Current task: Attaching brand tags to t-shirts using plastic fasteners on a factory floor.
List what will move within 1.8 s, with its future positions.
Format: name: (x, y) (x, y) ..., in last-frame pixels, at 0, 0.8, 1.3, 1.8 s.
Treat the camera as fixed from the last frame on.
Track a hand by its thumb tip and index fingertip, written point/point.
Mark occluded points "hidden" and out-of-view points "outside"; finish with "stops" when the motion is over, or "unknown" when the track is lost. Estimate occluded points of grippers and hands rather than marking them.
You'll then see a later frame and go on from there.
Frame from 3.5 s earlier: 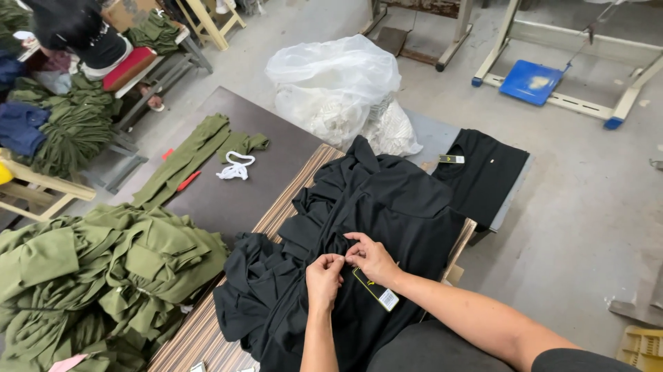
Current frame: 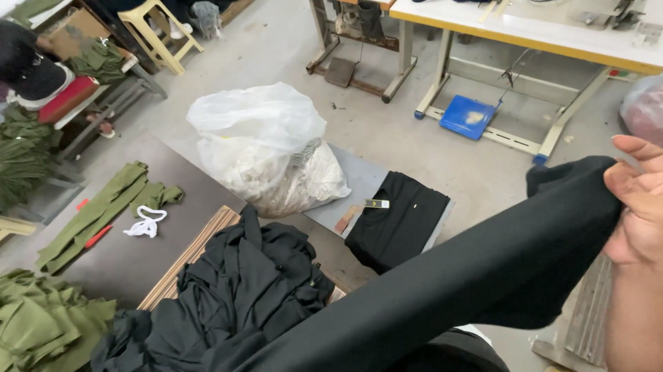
black t-shirt: (445, 289) (389, 157) (403, 186) (399, 213)
black and yellow brand tag: hidden hidden (342, 165) (369, 188)

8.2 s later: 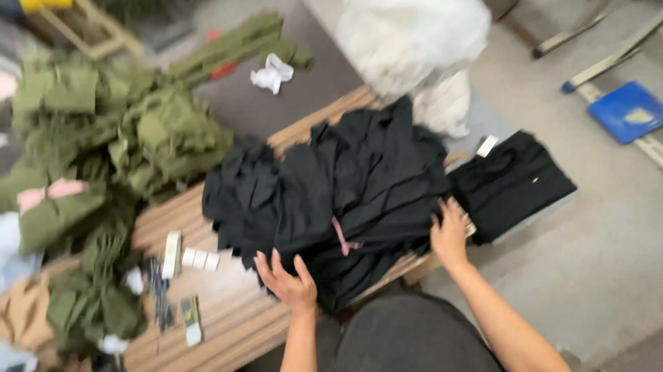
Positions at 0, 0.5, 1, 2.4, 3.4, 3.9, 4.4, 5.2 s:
black t-shirt: hidden (349, 227) (340, 225) (335, 250) (453, 301) (502, 334) (340, 251) (388, 227)
pink fabric strip: (342, 237) (342, 237) (296, 207) (339, 162) (363, 161) (404, 191) hidden hidden
left hand: (295, 257)/(274, 251) (281, 272)/(263, 265) (250, 225)/(250, 225) (79, 354)/(84, 334) outside outside/(390, 356) (431, 369)/(436, 343) (339, 199)/(321, 193)
right hand: (433, 214)/(439, 199) (406, 232)/(419, 212) (401, 226)/(404, 223) (525, 172)/(497, 170) unknown

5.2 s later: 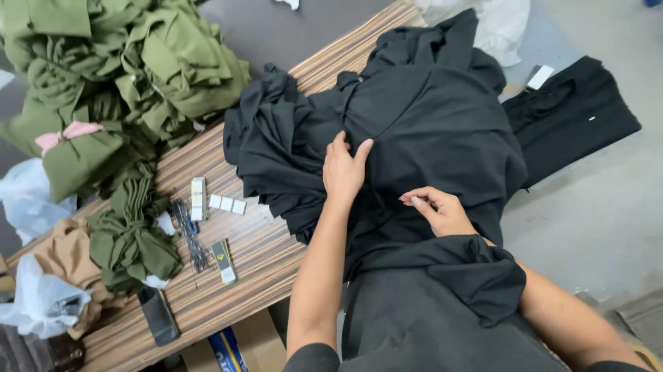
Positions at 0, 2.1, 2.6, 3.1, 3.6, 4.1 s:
black t-shirt: (425, 176) (566, 308) (520, 313) (432, 182) (403, 168) (409, 167)
left hand: (370, 144)/(349, 137) (488, 251)/(516, 234) (373, 244)/(398, 220) (224, 170)/(222, 164) (336, 168)/(310, 148) (378, 150)/(371, 123)

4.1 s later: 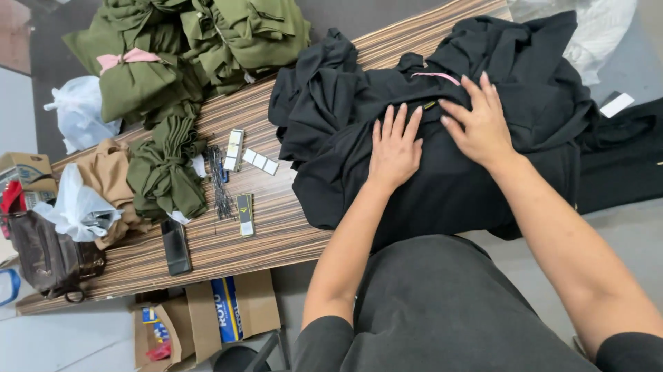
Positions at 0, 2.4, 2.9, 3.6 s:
black t-shirt: (445, 165) (411, 172) stops
black and yellow brand tags with white labels: (246, 214) (248, 215) (275, 212) (342, 217)
left hand: (420, 140)/(421, 110) (255, 221)/(250, 226) (282, 222)/(285, 224) (285, 197)/(282, 184)

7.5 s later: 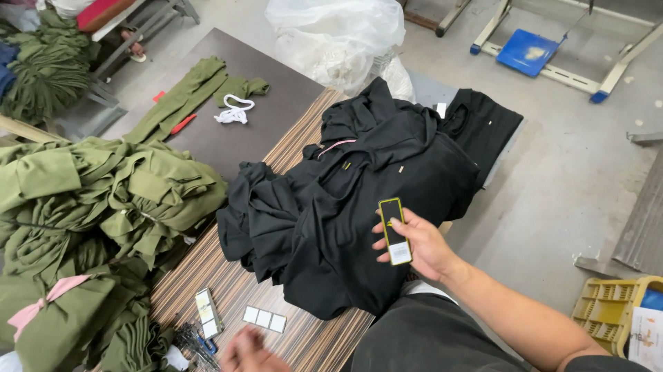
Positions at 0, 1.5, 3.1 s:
black and yellow brand tags with white labels: (395, 230) (477, 168) (464, 179)
left hand: (242, 335)/(240, 338) (433, 179)/(432, 176) (496, 189)/(473, 232)
right hand: (392, 222)/(381, 216) (477, 160)/(465, 153) (465, 172)/(450, 166)

